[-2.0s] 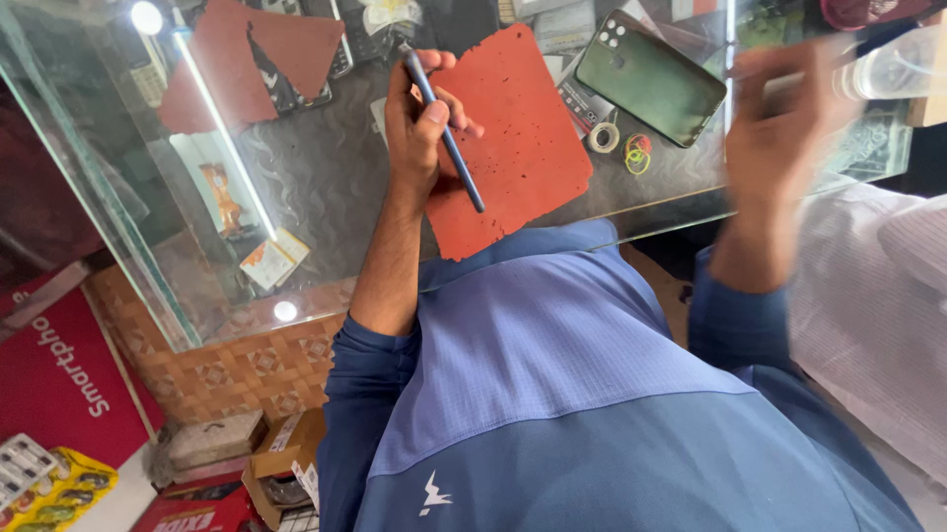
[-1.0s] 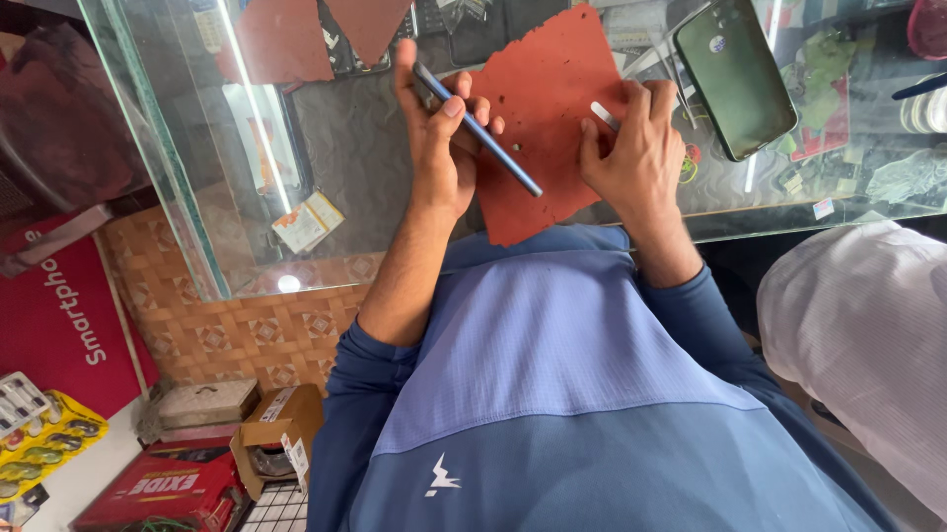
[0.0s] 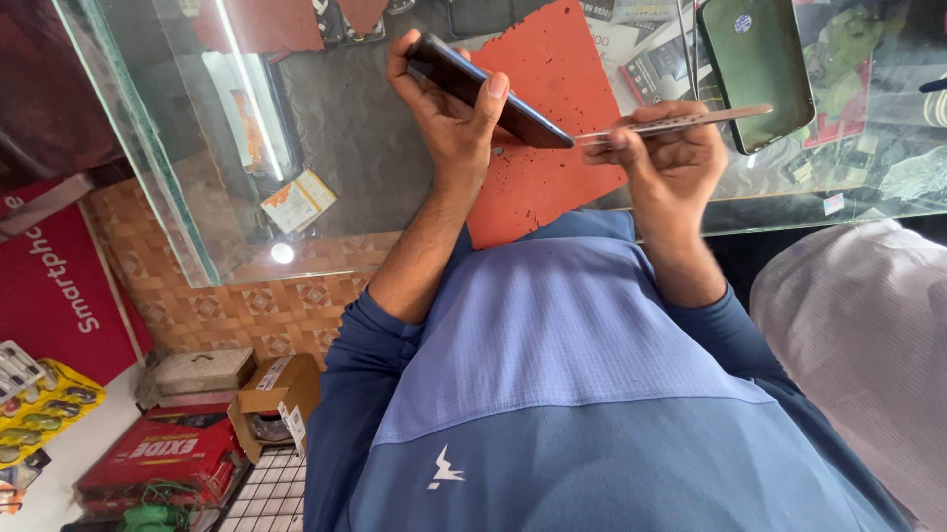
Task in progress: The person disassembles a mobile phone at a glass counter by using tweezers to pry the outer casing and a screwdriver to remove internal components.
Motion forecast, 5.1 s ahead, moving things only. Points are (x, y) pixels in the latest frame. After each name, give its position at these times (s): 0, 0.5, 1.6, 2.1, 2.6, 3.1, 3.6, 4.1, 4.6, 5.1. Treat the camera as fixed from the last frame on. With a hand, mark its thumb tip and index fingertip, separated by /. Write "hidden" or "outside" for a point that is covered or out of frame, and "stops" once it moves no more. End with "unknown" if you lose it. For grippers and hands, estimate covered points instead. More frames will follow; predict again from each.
smartphone: (490, 93) (493, 97) (490, 96) (490, 94) (497, 90) (499, 83) (518, 90) (524, 98) (511, 100) (488, 115)
perforated metal tweezers: (673, 124) (662, 128) (647, 149) (603, 189) (629, 195) (581, 96) stops
SIM card tray: hidden hidden hidden hidden hidden hidden hidden (569, 168) (597, 146) (694, 53)
left hand: (497, 82)/(412, 35) (500, 86)/(414, 39) (502, 86)/(417, 38) (502, 80)/(417, 42) (504, 71)/(419, 34) (527, 61)/outside (557, 74)/outside (563, 82)/(499, 0) (550, 77)/(481, 0) (505, 100)/(445, 14)
right hand: (621, 127)/(641, 113) (596, 134)/(638, 114) (582, 140)/(618, 130) (567, 147)/(591, 161) (593, 143)/(610, 155) (571, 142)/(584, 138) (565, 161)/(574, 170) (578, 172)/(587, 169) (619, 145)/(619, 151) (707, 58)/(708, 67)

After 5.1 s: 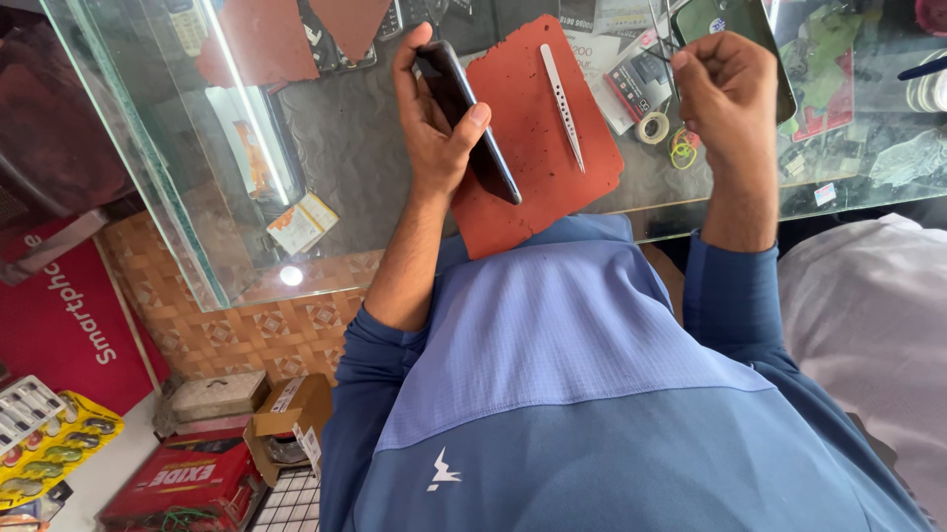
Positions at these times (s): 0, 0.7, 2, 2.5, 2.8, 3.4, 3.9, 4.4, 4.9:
smartphone: (469, 123) (461, 119) (456, 110) (457, 110) (451, 111) (410, 112) (423, 134) (438, 129) (434, 121)
perforated metal tweezers: (562, 106) (562, 106) (562, 106) (562, 106) (565, 77) (575, 104) stops
plain metal tweezers: (663, 41) (663, 41) (556, 70) (553, 62) (547, 88) (550, 123) (572, 129) (589, 124) (580, 127)
SIM card tray: (661, 50) (695, 75) stops
left hand: (484, 107)/(421, 30) (460, 104)/(397, 40) (451, 94)/(392, 41) (450, 93)/(392, 37) (443, 92)/(387, 38) (397, 91)/(346, 33) (415, 120)/(347, 79) (433, 113)/(360, 78) (431, 108)/(353, 89)
right hand: (676, 54)/(679, 63) (660, 94)/(671, 92) (574, 70)/(589, 65) (558, 67)/(575, 61) (561, 75)/(577, 55) (532, 123)/(560, 104) (560, 126)/(541, 108) (569, 125)/(571, 124) (527, 133)/(542, 122)

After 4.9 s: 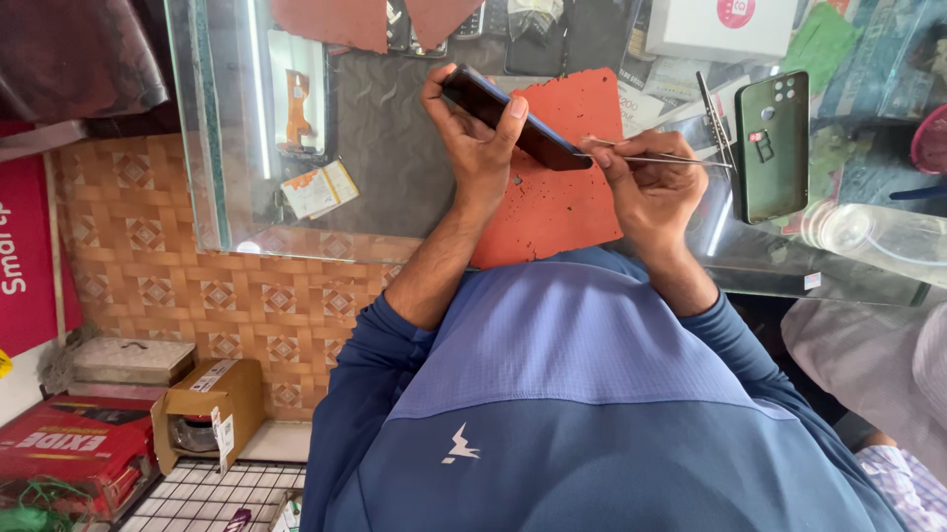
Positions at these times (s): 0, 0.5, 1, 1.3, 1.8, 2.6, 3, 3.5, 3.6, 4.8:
smartphone: (516, 118) (518, 118) (511, 113) (504, 112) (505, 115) (520, 123) (517, 120) (525, 125) (531, 131) (557, 157)
plain metal tweezers: (658, 157) (655, 167) (630, 181) (593, 182) (613, 172) (624, 166) (623, 167) (634, 128) (649, 112) (703, 195)
left hand: (520, 105)/(452, 67) (521, 103)/(456, 66) (520, 96)/(456, 65) (518, 91)/(453, 68) (516, 94)/(453, 74) (536, 107)/(485, 93) (529, 102)/(479, 86) (535, 109)/(481, 93) (542, 117)/(484, 96) (599, 157)/(549, 127)
right hand: (607, 150)/(626, 144) (607, 156)/(621, 155) (587, 152)/(601, 156) (569, 136)/(577, 147) (578, 133)/(597, 141) (575, 133)/(596, 139) (576, 137)/(595, 143) (584, 110)/(601, 115) (593, 111)/(613, 111) (633, 167)/(657, 170)

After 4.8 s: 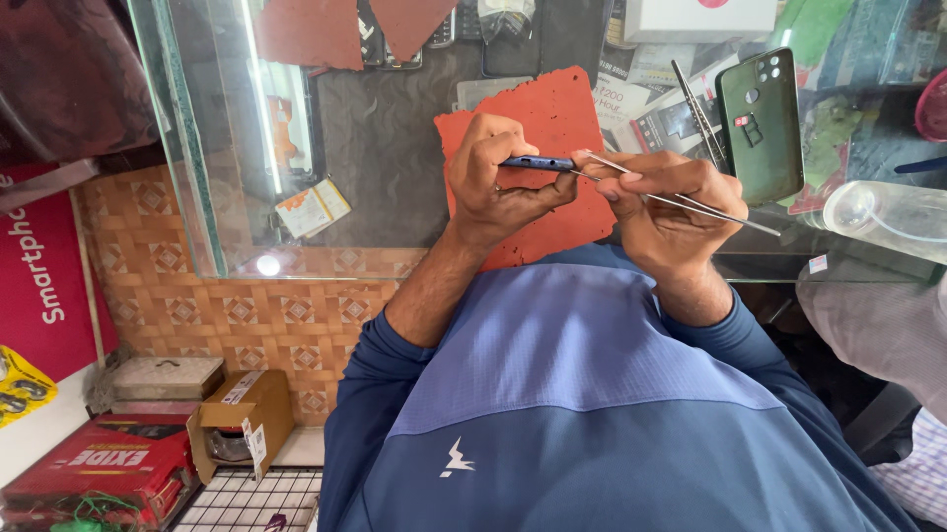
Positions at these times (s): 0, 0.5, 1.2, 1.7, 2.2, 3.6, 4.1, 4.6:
smartphone: (533, 168) (546, 167) (542, 170) (550, 179) (552, 172) (481, 137) (477, 139) (495, 143)
plain metal tweezers: (678, 199) (667, 225) (697, 162) (635, 242) (643, 213) (634, 244) (647, 206) (605, 213)
left hand: (576, 163)/(520, 140) (589, 163)/(531, 141) (590, 181)/(534, 150) (595, 201)/(543, 144) (596, 175)/(544, 141) (501, 126)/(461, 105) (498, 129)/(457, 107) (522, 134)/(477, 116)
right hand: (605, 175)/(629, 177) (603, 176)/(614, 190) (614, 162)/(635, 161) (563, 203)/(586, 205) (572, 178)/(579, 172) (594, 190)/(611, 210) (592, 178)/(609, 179) (582, 160)/(591, 177)

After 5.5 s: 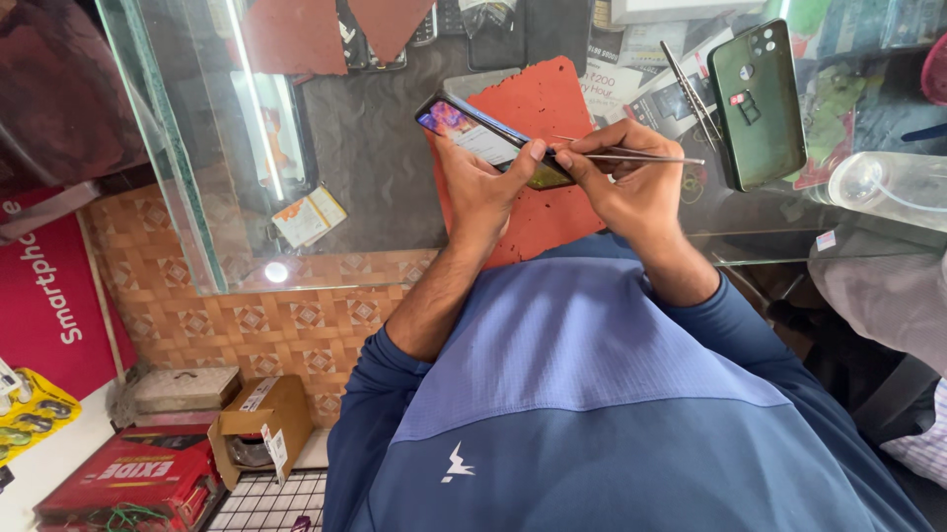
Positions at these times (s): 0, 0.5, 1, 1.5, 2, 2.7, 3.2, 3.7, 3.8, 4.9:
smartphone: (494, 142) (501, 144) (497, 139) (499, 135) (526, 155) (514, 167) (528, 165) (474, 159) (474, 160) (424, 158)
blue phone back cover: hidden hidden hidden hidden hidden hidden hidden (484, 147) (484, 148) (555, 95)
plain metal tweezers: (629, 154) (637, 181) (607, 165) (582, 187) (636, 122) (665, 207) (618, 229) (585, 179) (578, 184) (605, 172)
left hand: (537, 146)/(475, 109) (546, 154)/(486, 114) (562, 159)/(497, 113) (559, 150)/(495, 124) (580, 167)/(502, 119) (577, 179)/(495, 140) (585, 182)/(502, 133) (463, 147)/(429, 63) (460, 147)/(434, 61) (352, 136)/(385, 82)
right hand: (566, 157)/(578, 149) (568, 162)/(587, 162) (545, 151)/(559, 145) (541, 141)/(543, 147) (560, 129)/(580, 126) (591, 183)/(611, 181) (577, 174)/(594, 175) (546, 195)/(558, 160) (538, 203)/(548, 162) (575, 160)/(581, 139)

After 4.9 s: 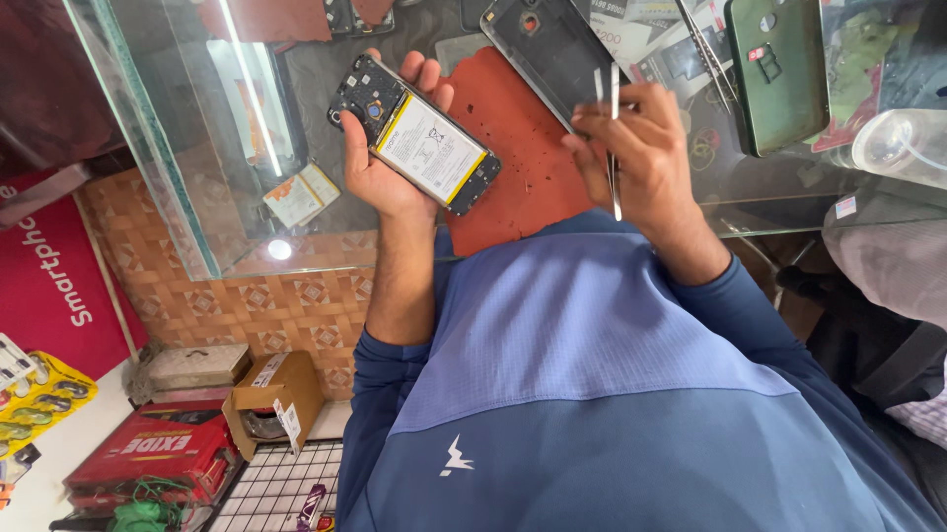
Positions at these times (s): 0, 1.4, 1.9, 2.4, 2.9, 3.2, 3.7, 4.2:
smartphone: (416, 134) (510, 122) (548, 109) (498, 120) (479, 125) (491, 133) (499, 129) (507, 125)
blue phone back cover: (555, 59) (588, 39) stops
plain metal tweezers: (611, 142) (739, 47) stops
blue screwdriver: hidden hidden hidden hidden hidden (613, 128) (619, 122) (594, 143)
left hand: (337, 113)/(369, 53) (463, 99)/(452, 73) (501, 91)/(488, 55) (460, 131)/(417, 87) (441, 140)/(410, 106) (490, 171)/(416, 103) (500, 176)/(445, 102) (524, 157)/(494, 96)

